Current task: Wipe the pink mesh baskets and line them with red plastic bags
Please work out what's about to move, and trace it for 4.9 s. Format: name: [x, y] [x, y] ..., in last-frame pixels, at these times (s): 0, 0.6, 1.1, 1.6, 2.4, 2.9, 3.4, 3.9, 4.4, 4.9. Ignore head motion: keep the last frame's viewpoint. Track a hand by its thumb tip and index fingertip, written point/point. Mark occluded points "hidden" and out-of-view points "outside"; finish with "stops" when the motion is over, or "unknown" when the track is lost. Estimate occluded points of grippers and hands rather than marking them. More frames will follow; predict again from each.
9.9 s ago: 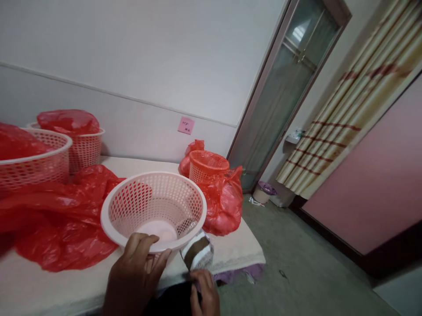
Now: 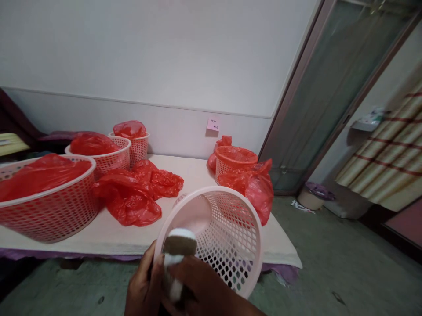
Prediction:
pink mesh basket: [208, 247] [208, 249] [212, 250] [218, 251] [208, 246] [206, 248] [198, 234] [198, 238] [208, 254] [208, 235]
brown and white striped cloth: [177, 258] [187, 268] [180, 253] [192, 246] [177, 248] [191, 257] [190, 258] [171, 249] [193, 246] [186, 231]
left hand: [160, 253]/[160, 240] [160, 236]/[161, 230] [166, 252]/[168, 242] [173, 245]/[177, 232] [162, 240]/[164, 231] [164, 231]/[166, 219] [162, 212]/[166, 204] [159, 231]/[161, 222] [174, 224]/[174, 211] [180, 198]/[181, 192]
right hand: [174, 294]/[168, 284] [185, 296]/[180, 282] [181, 277]/[175, 258] [199, 269]/[194, 264] [170, 281]/[170, 261] [193, 284]/[193, 277] [191, 282]/[183, 267] [160, 290]/[165, 256] [199, 263]/[195, 257] [193, 243]/[189, 239]

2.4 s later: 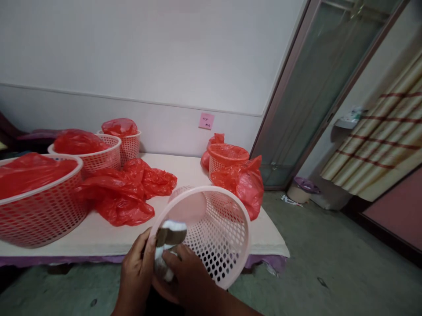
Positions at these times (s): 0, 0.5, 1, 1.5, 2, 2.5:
pink mesh basket: [200, 241] [198, 243] [189, 230] [189, 233] [199, 248] [199, 230]
brown and white striped cloth: [169, 245] [183, 253] [182, 253] [162, 246] [186, 243] [179, 228]
left hand: [153, 237]/[156, 229] [154, 228]/[157, 217] [153, 210]/[157, 202] [149, 228]/[152, 220] [164, 221]/[165, 208] [171, 195]/[172, 189]
right hand: [162, 277]/[162, 257] [186, 279]/[185, 272] [183, 277]/[176, 263] [152, 287]/[156, 252] [191, 258]/[188, 253] [186, 240]/[182, 236]

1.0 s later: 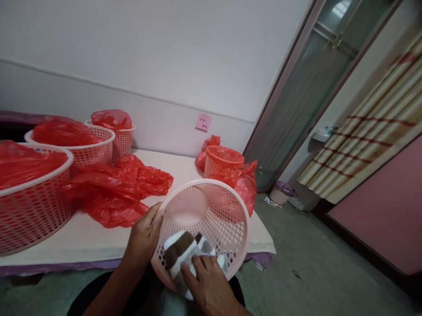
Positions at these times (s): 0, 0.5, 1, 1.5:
pink mesh basket: [200, 232] [202, 235] [212, 250] [210, 232]
brown and white striped cloth: [187, 255] [172, 249] [188, 244] [181, 230]
left hand: [163, 211]/[164, 203] [163, 231]/[162, 222] [179, 223]/[177, 210] [184, 197]/[182, 190]
right hand: [189, 279]/[182, 265] [163, 292]/[167, 256] [195, 260]/[191, 254] [189, 241]/[184, 237]

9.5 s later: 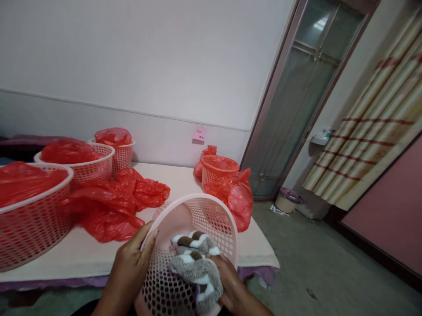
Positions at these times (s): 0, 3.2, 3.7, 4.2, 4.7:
pink mesh basket: [187, 255] [195, 263] [190, 263] [192, 263] [188, 264]
left hand: [155, 232]/[157, 222] [150, 270]/[156, 245] [148, 261]/[151, 244] [149, 253]/[152, 238] [142, 256]/[146, 240]

